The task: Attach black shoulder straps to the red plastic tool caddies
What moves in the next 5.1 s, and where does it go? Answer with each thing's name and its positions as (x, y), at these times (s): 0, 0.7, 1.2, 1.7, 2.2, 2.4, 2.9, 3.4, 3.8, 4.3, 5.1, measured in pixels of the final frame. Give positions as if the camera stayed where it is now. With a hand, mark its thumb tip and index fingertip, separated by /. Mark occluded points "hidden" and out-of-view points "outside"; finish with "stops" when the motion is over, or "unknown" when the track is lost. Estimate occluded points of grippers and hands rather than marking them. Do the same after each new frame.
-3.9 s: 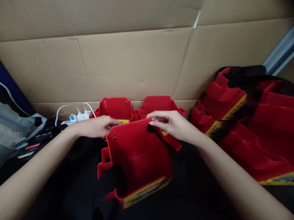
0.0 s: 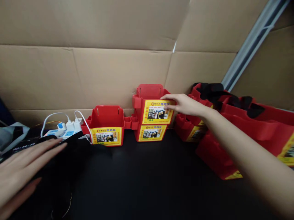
red plastic tool caddy: (260, 130) hidden hidden (141, 165) (137, 170) stops
black shoulder strap: (244, 105) (244, 105) (167, 129) (131, 140) (130, 131) (130, 133) (126, 141) (138, 123) (140, 123) (133, 127) (128, 132)

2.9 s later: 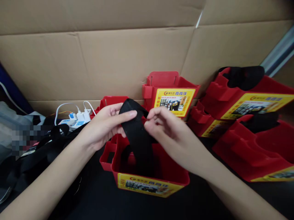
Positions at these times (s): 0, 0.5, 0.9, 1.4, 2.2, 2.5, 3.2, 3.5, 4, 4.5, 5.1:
black shoulder strap: (137, 131) (151, 113) (153, 113) (145, 117) (139, 123) (138, 124) (135, 123) (137, 121) (135, 119) (141, 127) (140, 128)
left hand: (139, 114)/(139, 114) (128, 102)/(131, 102) (151, 145)/(154, 155) (144, 140)/(142, 150) (138, 125)/(136, 124) (141, 127)/(139, 122) (137, 129)/(136, 124) (132, 126)/(131, 124) (136, 128)/(134, 129) (131, 127)/(130, 122) (131, 127)/(134, 124)
right hand: (143, 125)/(140, 118) (148, 116)/(145, 118) (156, 109)/(154, 112) (153, 128)/(145, 123) (145, 132)/(139, 116) (146, 132)/(137, 118) (148, 127)/(146, 127) (151, 121)/(150, 119) (148, 128)/(144, 128) (153, 134)/(159, 135) (153, 143)/(154, 144)

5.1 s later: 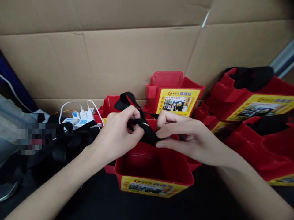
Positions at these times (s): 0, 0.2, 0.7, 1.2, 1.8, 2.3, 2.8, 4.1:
black shoulder strap: (145, 128) (146, 129) (145, 128) (146, 135) (167, 122) (144, 123) (141, 126) (224, 105)
left hand: (136, 127)/(139, 124) (133, 127)/(137, 126) (136, 127)/(137, 129) (121, 116)/(123, 121) (123, 119)/(125, 126) (155, 122)/(152, 121) (152, 133)/(152, 131) (156, 178)/(163, 163)
right hand: (158, 144)/(159, 144) (163, 145)/(162, 144) (156, 144)/(160, 149) (238, 167)/(222, 183) (175, 108)/(173, 108) (156, 126)/(155, 127) (159, 130)/(155, 131) (285, 58)/(237, 70)

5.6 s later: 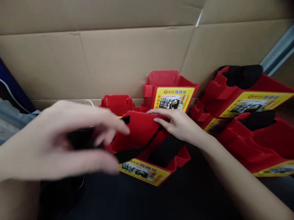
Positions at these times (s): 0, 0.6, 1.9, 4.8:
red plastic tool caddy: (147, 148) (147, 148) (139, 141) (141, 154)
black shoulder strap: (154, 150) (155, 149) (146, 155) (164, 162)
left hand: (125, 153)/(121, 139) (123, 184)/(109, 172) outside (122, 123)/(138, 113)
right hand: (156, 118)/(147, 113) (155, 117)/(146, 112) (146, 137)/(125, 134) (193, 128)/(196, 132)

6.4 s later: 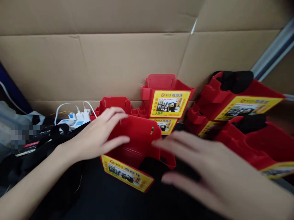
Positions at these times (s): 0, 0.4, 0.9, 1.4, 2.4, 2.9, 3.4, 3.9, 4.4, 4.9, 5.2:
red plastic tool caddy: (133, 153) (130, 154) (116, 90) (115, 94) (114, 99) stops
red plastic tool caddy: (257, 147) (257, 147) (257, 147) (257, 147) (257, 147) (207, 160) (170, 169) (140, 173) (139, 171) (144, 171) (144, 171)
black shoulder strap: (158, 170) (159, 172) (171, 157) (176, 150) (130, 158) hidden hidden hidden hidden hidden hidden
black shoulder strap: (252, 123) (252, 123) (252, 123) (252, 123) (252, 123) (252, 123) (162, 145) (136, 138) (140, 143) (150, 127) (149, 132)
left hand: (126, 139)/(129, 121) (119, 168)/(113, 168) (106, 117)/(97, 116) (111, 99)/(107, 94) (141, 166)/(148, 155) unknown

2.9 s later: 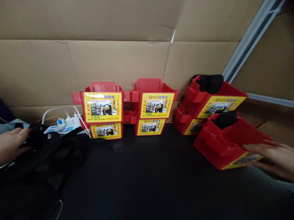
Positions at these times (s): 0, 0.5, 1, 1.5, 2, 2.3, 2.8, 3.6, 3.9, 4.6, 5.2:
red plastic tool caddy: (183, 158) (157, 167) (130, 174) (128, 172) (131, 171) stops
black shoulder strap: (225, 120) (150, 145) (126, 141) (130, 144) (138, 128) (138, 133) (138, 141) (136, 143) (133, 143) (132, 142) (134, 136)

